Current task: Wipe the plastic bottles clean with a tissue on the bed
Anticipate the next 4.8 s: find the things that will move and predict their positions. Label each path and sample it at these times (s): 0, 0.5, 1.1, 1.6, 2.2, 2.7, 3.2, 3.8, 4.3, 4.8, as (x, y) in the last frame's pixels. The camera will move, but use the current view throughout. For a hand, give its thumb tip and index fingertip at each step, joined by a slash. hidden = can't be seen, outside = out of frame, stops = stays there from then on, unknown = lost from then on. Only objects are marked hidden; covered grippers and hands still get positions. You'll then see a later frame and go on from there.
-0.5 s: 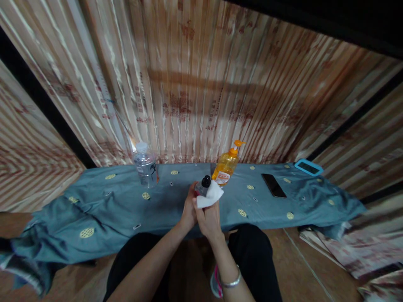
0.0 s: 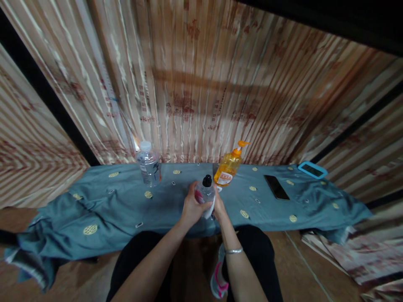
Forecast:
white tissue: (210, 208) (204, 195) (201, 194) (214, 215) (214, 215) (208, 196) (209, 200) (208, 202) (209, 202) (205, 209)
pink-labelled clear bottle with black cap: (205, 193) (188, 178) (192, 177) (224, 182) (232, 187) (229, 184) stops
left hand: (211, 203)/(201, 183) (196, 183)/(182, 169) (201, 181)/(184, 165) (230, 196)/(217, 172) (232, 205)/(225, 181) (211, 211)/(222, 203) (201, 210)/(207, 205) (198, 209)/(204, 206) (200, 209)/(204, 207) (197, 209)/(201, 206)
right hand: (205, 185)/(201, 186) (196, 195)/(198, 192) (191, 196)/(203, 176) (219, 187)/(221, 183) (227, 195)/(228, 192) (226, 193)/(227, 189) (225, 191)/(226, 187) (226, 194)/(228, 191) (226, 194)/(228, 191) (224, 198)/(225, 192)

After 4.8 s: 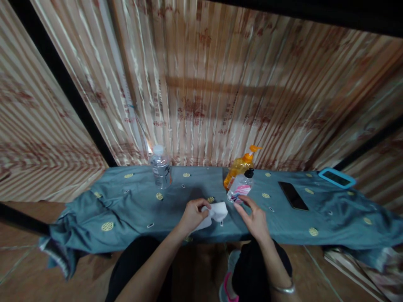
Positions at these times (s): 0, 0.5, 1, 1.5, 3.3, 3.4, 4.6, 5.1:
white tissue: (214, 214) (204, 216) (204, 219) (205, 209) (198, 188) (199, 187) (202, 187) (201, 196)
clear water bottle with white cap: (161, 168) (161, 168) (160, 168) (178, 177) (195, 187) (195, 186) (197, 189) (193, 189)
left hand: (206, 213)/(210, 210) (181, 189)/(178, 184) (170, 175)/(145, 163) (183, 184)/(172, 172) (199, 199)/(190, 180) (199, 200)/(190, 180) stops
right hand: (234, 204)/(235, 197) (210, 208)/(208, 207) (207, 211)/(205, 211) (210, 201)/(207, 200) (203, 188)/(206, 174) (205, 184)/(205, 174) (203, 185)/(205, 176) (202, 180)/(199, 180)

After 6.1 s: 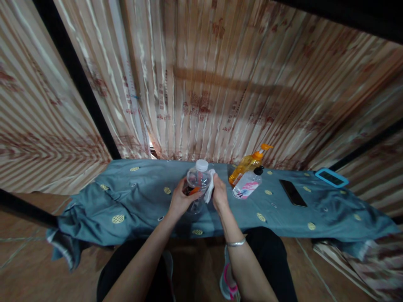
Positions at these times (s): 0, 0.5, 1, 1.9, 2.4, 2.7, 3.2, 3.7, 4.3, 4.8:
white tissue: (210, 186) (198, 204) (205, 197) (211, 196) (209, 185) (185, 191) (201, 201) (239, 206) (208, 205) (235, 202)
clear water bottle with white cap: (197, 184) (191, 182) (180, 177) (162, 168) (165, 167) stops
left hand: (202, 192)/(193, 179) (197, 190)/(185, 174) unknown
right hand: (210, 173)/(205, 175) (199, 187)/(196, 188) (200, 173)/(195, 175) (208, 185)/(208, 184) (195, 188)/(198, 181) (171, 202)/(172, 192) (202, 217)/(197, 206) (235, 218)/(235, 208) (196, 221)/(196, 208) (232, 217)/(231, 207)

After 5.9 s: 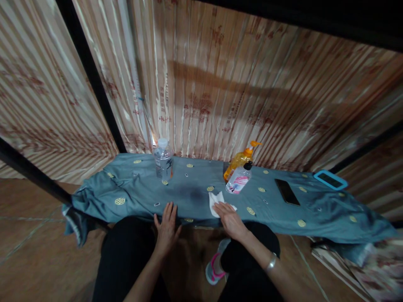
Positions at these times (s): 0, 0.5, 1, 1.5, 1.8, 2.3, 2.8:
white tissue: (219, 204) (218, 192) (179, 189) (216, 200) (221, 197) (181, 186) hidden
left hand: (175, 223)/(178, 205) (178, 228)/(183, 209) (177, 223)/(169, 205) (174, 225)/(170, 205) (177, 226)/(175, 207) stops
right hand: (214, 219)/(211, 209) (204, 197)/(206, 190) (168, 202)/(166, 193) (211, 215)/(208, 205) (209, 207)/(209, 199) (182, 185)/(183, 183) unknown

